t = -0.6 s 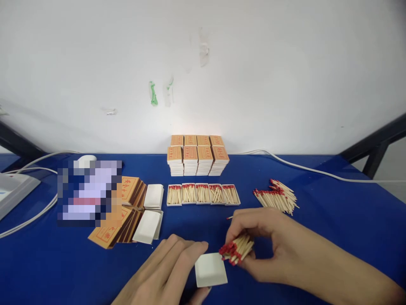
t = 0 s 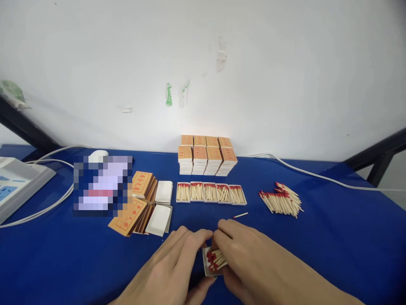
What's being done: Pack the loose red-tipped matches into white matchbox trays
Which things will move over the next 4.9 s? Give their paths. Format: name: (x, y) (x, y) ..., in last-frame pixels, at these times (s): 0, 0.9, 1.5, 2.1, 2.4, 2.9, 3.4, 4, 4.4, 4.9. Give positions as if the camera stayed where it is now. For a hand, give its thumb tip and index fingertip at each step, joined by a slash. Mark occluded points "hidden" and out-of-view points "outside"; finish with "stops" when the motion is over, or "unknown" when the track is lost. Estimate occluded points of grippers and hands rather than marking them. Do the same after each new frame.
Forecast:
left hand: (206, 258)/(213, 237) (202, 264)/(200, 265) (202, 255)/(212, 260) (216, 270)/(213, 249) (208, 261)/(205, 267) (212, 264)/(215, 263) (214, 265)/(223, 251) (215, 271)/(223, 254) (219, 269)/(223, 256) (212, 258)/(218, 260)
right hand: (227, 260)/(219, 266) (239, 277)/(224, 263) (223, 275)/(230, 256) (218, 239)/(224, 246) (221, 247)/(230, 256) (218, 247)/(225, 262) (222, 276)/(227, 267) (225, 277)/(228, 264) (226, 275)/(226, 267) (222, 262)/(226, 264)

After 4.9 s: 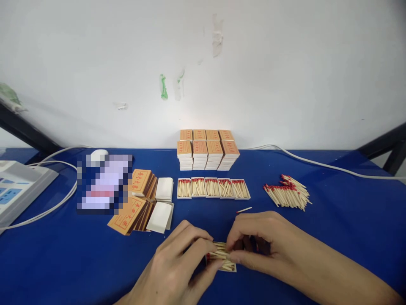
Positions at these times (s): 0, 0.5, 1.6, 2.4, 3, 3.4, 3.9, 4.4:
single red-tipped match: (244, 209) (244, 209) (244, 209) (244, 209) (244, 209) (244, 209) (246, 211) (255, 189)
single red-tipped match: hidden hidden hidden hidden (249, 243) (272, 225) (241, 212) (253, 191)
left hand: (214, 254)/(220, 256) (218, 264)/(222, 249) (211, 261)/(213, 237) (222, 266)/(220, 246) (216, 259)/(216, 242) (211, 261)/(214, 241) (204, 261)/(217, 242) (205, 256)/(216, 242)
right hand: (225, 257)/(230, 259) (221, 259)/(232, 265) (219, 245)/(222, 252) (216, 245)/(224, 249) (243, 236)/(254, 246) (266, 218)/(280, 224) (245, 210)/(249, 218) (253, 191)/(254, 198)

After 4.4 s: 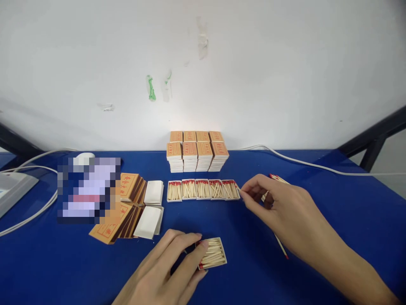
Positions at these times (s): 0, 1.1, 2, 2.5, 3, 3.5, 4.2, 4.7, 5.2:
single red-tipped match: (241, 191) (238, 189) (228, 186) hidden hidden hidden hidden hidden hidden
single red-tipped match: (281, 246) (281, 246) (281, 246) (281, 246) (281, 246) (281, 246) (281, 246) (259, 226) (238, 224)
single red-tipped match: (242, 192) (239, 189) (230, 187) hidden hidden hidden hidden hidden hidden
right hand: (242, 193)/(243, 199) (239, 186)/(239, 196) (228, 182)/(226, 188) (231, 186)/(229, 183) (227, 183)/(228, 182) (225, 187)/(225, 178) (268, 229)/(287, 237) (250, 220)/(257, 219) (240, 221)/(242, 230)

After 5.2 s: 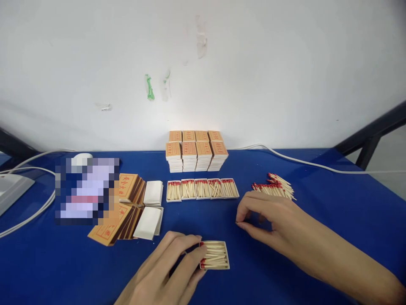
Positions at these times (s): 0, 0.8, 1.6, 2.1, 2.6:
white matchbox tray: (214, 255) (214, 255) (212, 256) (212, 255) (214, 245)
bunch of red-tipped matches: (214, 255) (214, 255) (212, 256) (212, 255) (214, 245)
single red-tipped match: (239, 224) (238, 228) (210, 243) hidden hidden
left hand: (192, 262)/(205, 251) (201, 262)/(208, 240) (202, 265)/(206, 235) (194, 258)/(206, 235) (188, 254)/(201, 232)
right hand: (240, 220)/(242, 230) (236, 222)/(242, 232) (214, 240)/(217, 249) (215, 256)/(211, 238) (221, 269)/(206, 235)

